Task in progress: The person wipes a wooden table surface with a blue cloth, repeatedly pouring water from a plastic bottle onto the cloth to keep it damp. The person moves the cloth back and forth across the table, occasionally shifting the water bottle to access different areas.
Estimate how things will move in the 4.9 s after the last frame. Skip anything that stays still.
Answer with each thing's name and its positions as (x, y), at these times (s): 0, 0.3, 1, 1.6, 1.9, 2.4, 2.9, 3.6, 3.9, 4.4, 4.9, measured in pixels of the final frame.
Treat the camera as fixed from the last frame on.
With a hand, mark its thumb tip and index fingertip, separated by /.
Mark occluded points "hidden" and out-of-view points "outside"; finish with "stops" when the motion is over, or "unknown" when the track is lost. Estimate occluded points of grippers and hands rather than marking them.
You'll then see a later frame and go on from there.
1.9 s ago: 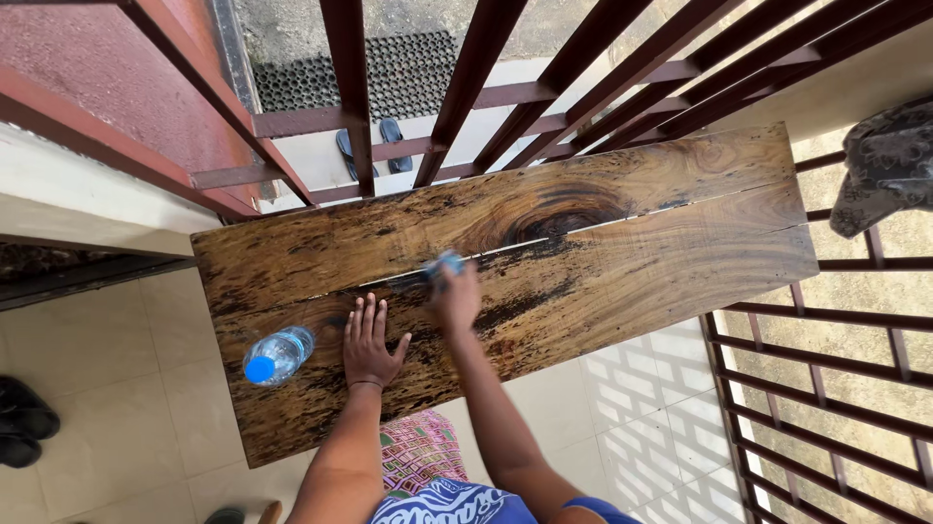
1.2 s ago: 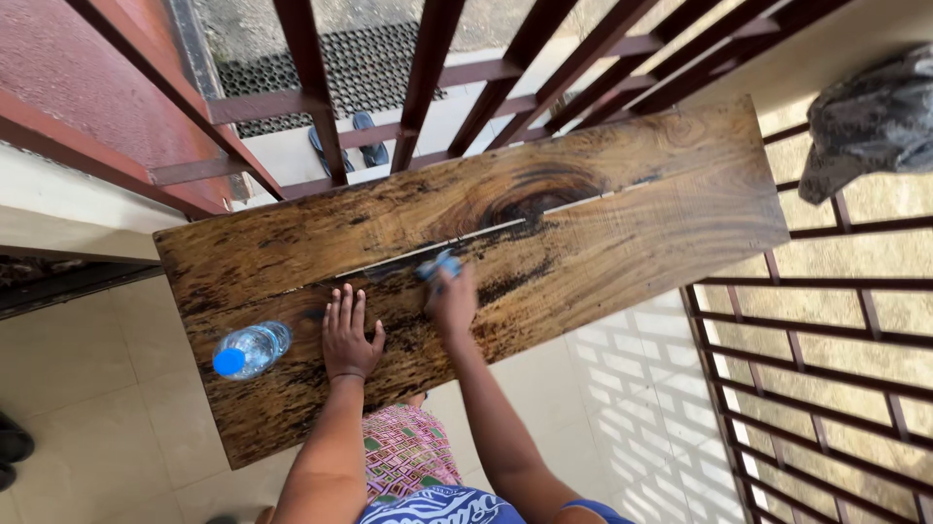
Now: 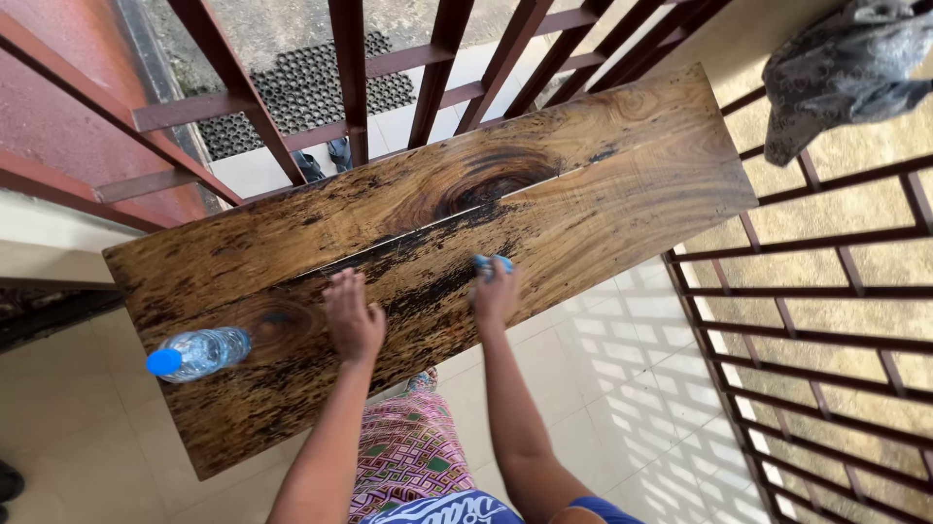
blue cloth: (491, 268) (470, 316) (500, 300) (476, 267) (488, 204) (498, 228) (457, 269) (484, 296) (512, 237) (541, 271) (512, 267)
left hand: (370, 299)/(356, 273) (415, 282)/(392, 256) (419, 280)/(394, 254) (421, 279)/(395, 254) (419, 280)/(393, 253) (419, 277)/(394, 252) (411, 279)/(393, 254) (415, 276)/(392, 251) (417, 275)/(393, 250) (426, 272)/(397, 247) (428, 276)/(399, 251)
right hand: (482, 274)/(491, 262) (465, 324)/(470, 310) (493, 307)/(494, 293) (475, 280)/(477, 263) (481, 210)/(487, 201) (493, 233)/(500, 223) (453, 283)/(451, 270) (477, 307)/(482, 293) (503, 244)/(513, 239) (534, 269)/(547, 263) (509, 284)/(510, 267)

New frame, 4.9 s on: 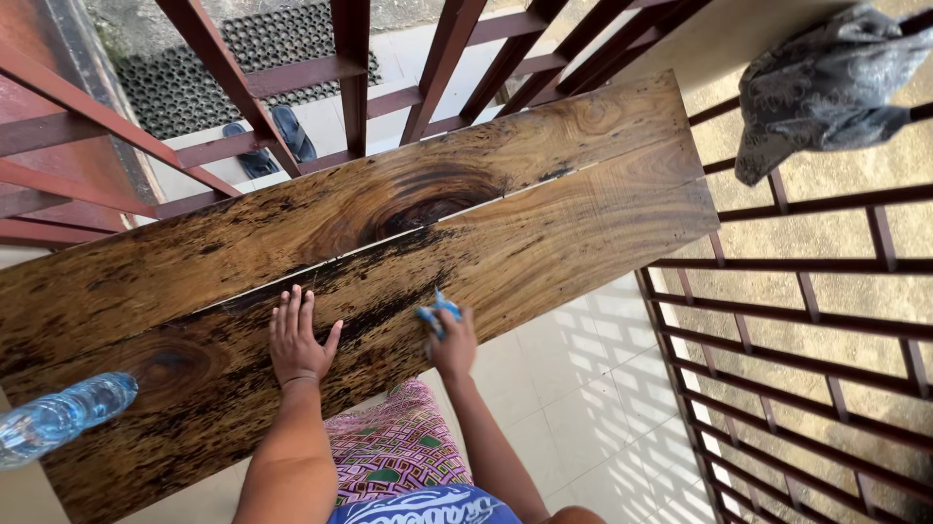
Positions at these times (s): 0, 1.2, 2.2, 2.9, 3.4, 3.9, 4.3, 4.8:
blue cloth: (439, 311) (410, 255) (505, 291) (517, 294) (488, 330) (493, 267) (543, 273) (491, 286)
left hand: (340, 321)/(309, 290) (341, 321)/(311, 290) (345, 328)/(311, 297) (359, 324)/(326, 301) (444, 293)/(417, 260) stops
right hand: (434, 330)/(437, 311) (410, 266)/(404, 253) (497, 299)/(504, 285) (511, 297)/(516, 283) (485, 345)/(484, 331) (491, 277)/(494, 262) (541, 269)/(556, 260) (488, 302)/(489, 285)

